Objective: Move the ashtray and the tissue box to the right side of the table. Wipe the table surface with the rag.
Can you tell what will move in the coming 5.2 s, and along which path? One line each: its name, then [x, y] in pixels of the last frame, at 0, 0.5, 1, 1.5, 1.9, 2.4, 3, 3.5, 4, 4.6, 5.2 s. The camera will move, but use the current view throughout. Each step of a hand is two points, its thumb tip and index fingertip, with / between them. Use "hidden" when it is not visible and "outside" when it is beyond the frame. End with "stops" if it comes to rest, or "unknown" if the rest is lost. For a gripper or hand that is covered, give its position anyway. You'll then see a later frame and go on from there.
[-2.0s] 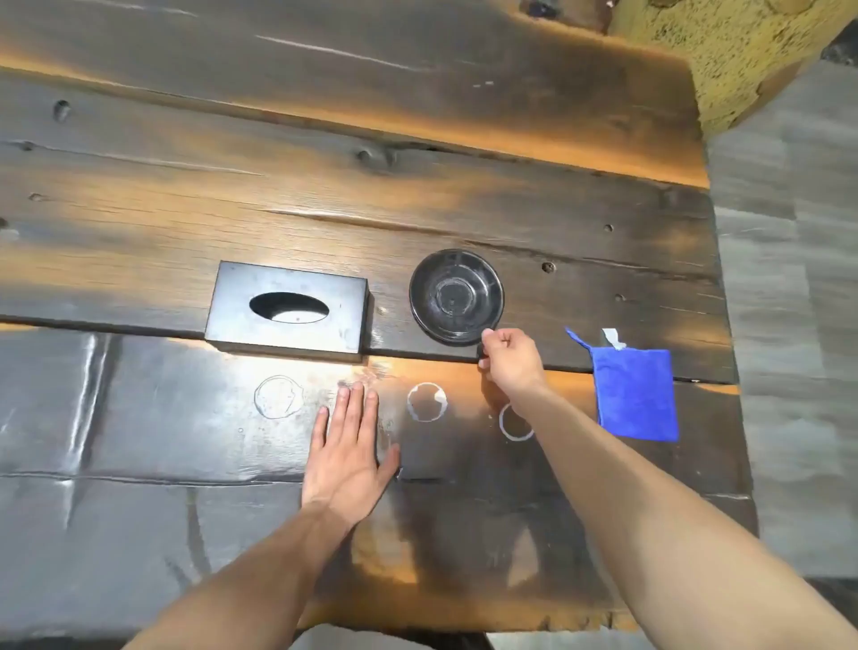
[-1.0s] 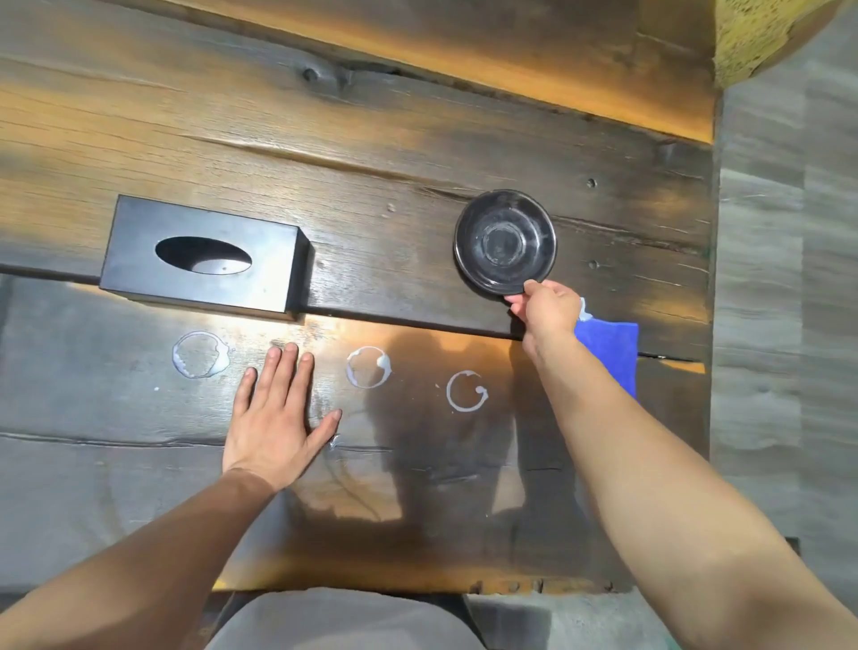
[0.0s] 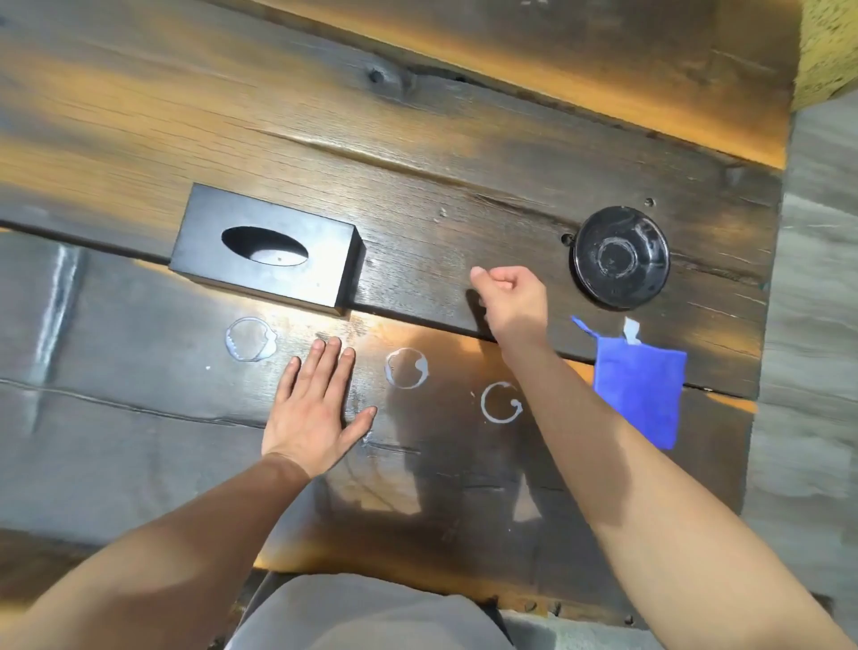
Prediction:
black tissue box: [265, 249] [265, 251] [267, 251] [264, 248] [285, 257] [472, 248] [656, 171] [651, 152] stops
blue rag with white tag: [641, 389] [641, 389] [641, 389] [641, 389] [641, 389] [641, 389] [641, 389] [641, 389] [641, 389] [639, 392] [559, 388]
left hand: [367, 403]/[341, 349] [364, 404]/[340, 347] [363, 404]/[340, 352] [365, 410]/[342, 354] [364, 406]/[342, 350] [363, 401]/[342, 355] [500, 292]/[480, 247] [496, 294]/[474, 250] [497, 295]/[475, 251] [458, 321]/[445, 283] [301, 437]/[265, 395]
right hand: [475, 272]/[487, 282] [287, 244]/[333, 273] [302, 247]/[340, 274] [290, 239]/[333, 268] [320, 245]/[354, 271] [510, 251]/[521, 281] [697, 164]/[716, 191] [685, 143]/[698, 165] [706, 194]/[719, 200] [599, 382]/[629, 355] [526, 381]/[547, 350]

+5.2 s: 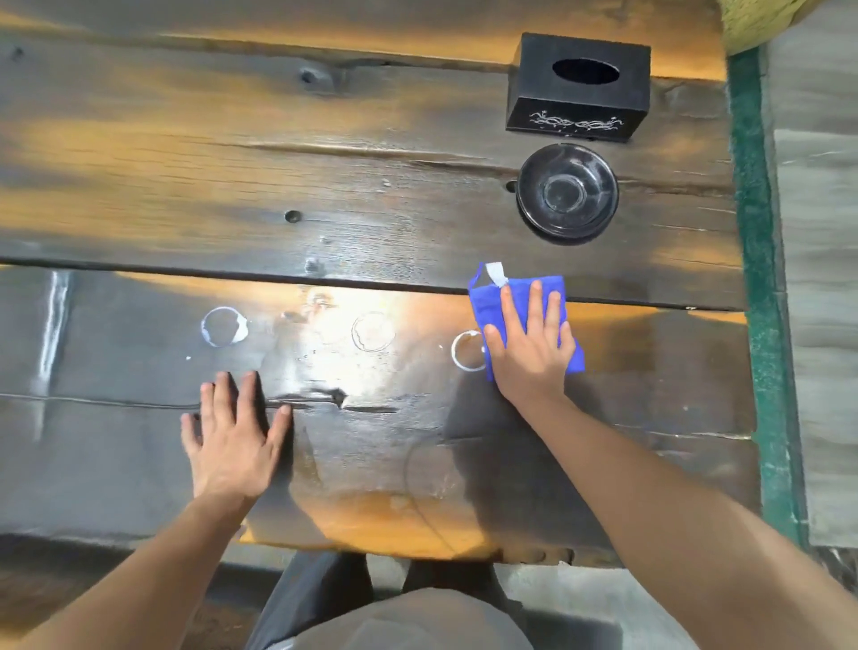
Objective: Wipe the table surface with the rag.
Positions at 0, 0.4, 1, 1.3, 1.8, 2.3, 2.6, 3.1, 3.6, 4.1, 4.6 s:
blue rag with white tag: [526, 326] [423, 370] [350, 499] [348, 474] [375, 280] [336, 334] [310, 387] [294, 484] [250, 462] [233, 267] [172, 346]
left hand: [279, 407]/[245, 376] [277, 412]/[249, 376] [254, 424]/[242, 387] [234, 418]/[217, 375] [235, 418]/[214, 375] [237, 421]/[214, 377] [235, 420]/[214, 378] [218, 418]/[203, 377] [136, 399]/[101, 362] stops
right hand: [494, 326]/[511, 294] [396, 381]/[407, 345] [333, 513]/[335, 483] [364, 466]/[353, 441] [359, 273]/[363, 248] [311, 346]/[311, 309] [290, 405]/[287, 370] [276, 502]/[270, 463] [270, 436]/[271, 411] [219, 267]/[226, 236] [164, 383]/[146, 353]

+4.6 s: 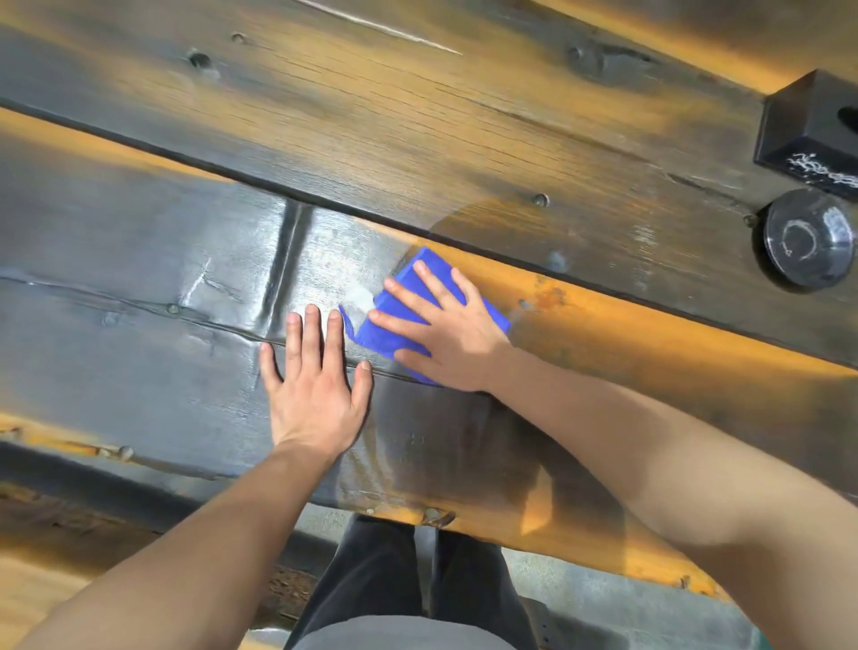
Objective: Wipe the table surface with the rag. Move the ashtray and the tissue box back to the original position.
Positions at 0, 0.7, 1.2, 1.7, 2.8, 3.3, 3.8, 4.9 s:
round black ashtray: [807, 239] [807, 239] [807, 239] [807, 239] [816, 239] [803, 263] [703, 347] [697, 346]
blue rag with white tag: [432, 315] [462, 463] [502, 539] [794, 434] stops
left hand: [356, 362]/[324, 316] [354, 358]/[324, 312] [440, 382]/[416, 334] [585, 379]/[569, 332] [596, 362]/[582, 318] [602, 362]/[585, 317] [613, 366]/[591, 317] [591, 338]/[543, 289]
right hand: [398, 350]/[378, 313] [438, 494]/[414, 458] [506, 548]/[483, 524] [795, 423]/[803, 398] [817, 282]/[824, 285] [802, 307]/[819, 312] [713, 386]/[732, 394] [844, 260]/[847, 270]

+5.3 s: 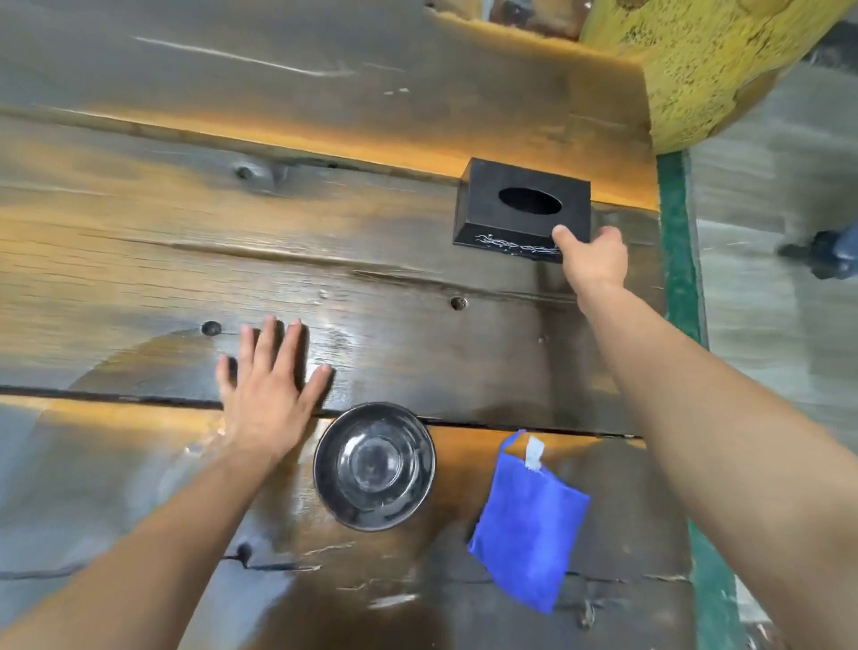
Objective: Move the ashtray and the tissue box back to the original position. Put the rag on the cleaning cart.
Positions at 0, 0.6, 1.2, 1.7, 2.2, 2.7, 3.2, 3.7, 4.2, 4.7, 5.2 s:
black tissue box: [524, 210] [522, 213] [493, 241] [427, 279] [238, 368] [233, 395] [229, 391] [210, 387] stops
blue rag with white tag: [530, 529] [530, 529] [530, 529] [530, 529] [530, 529] [530, 529] [530, 529] [529, 523] [528, 508] [529, 596] outside
left hand: [323, 362]/[291, 321] [344, 343]/[314, 301] [303, 354]/[288, 313] [218, 432]/[190, 387] [109, 517]/[74, 464] [103, 518]/[65, 463] [115, 517]/[78, 470] [338, 637]/[342, 568] [420, 624]/[414, 548] [425, 622]/[419, 549] outside
right hand: [560, 223]/[598, 233] [551, 200]/[576, 219] [520, 238]/[549, 254] [452, 281]/[481, 300] [240, 380]/[276, 396] [228, 406]/[262, 424] [245, 410]/[311, 396] [471, 551]/[497, 522] [491, 533]/[513, 493] [527, 631]/[528, 598] outside

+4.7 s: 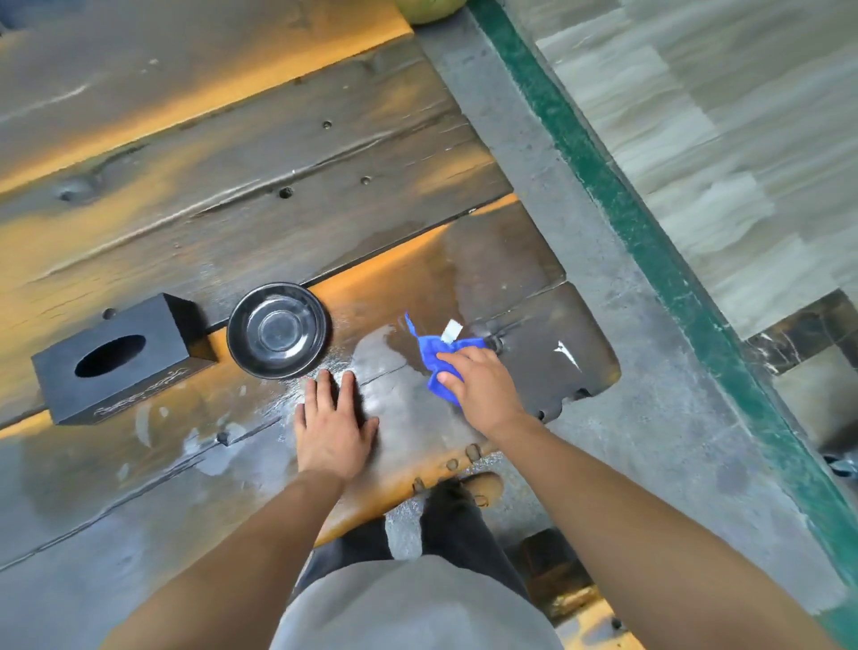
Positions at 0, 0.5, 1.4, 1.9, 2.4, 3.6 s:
blue rag with white tag: [450, 362] [643, 529] [844, 587] outside outside outside
left hand: [373, 413]/[347, 373] [546, 464]/[530, 441] [729, 401]/[694, 402] outside outside outside
right hand: [445, 375]/[444, 360] [650, 506]/[638, 508] outside/[856, 576] outside outside outside

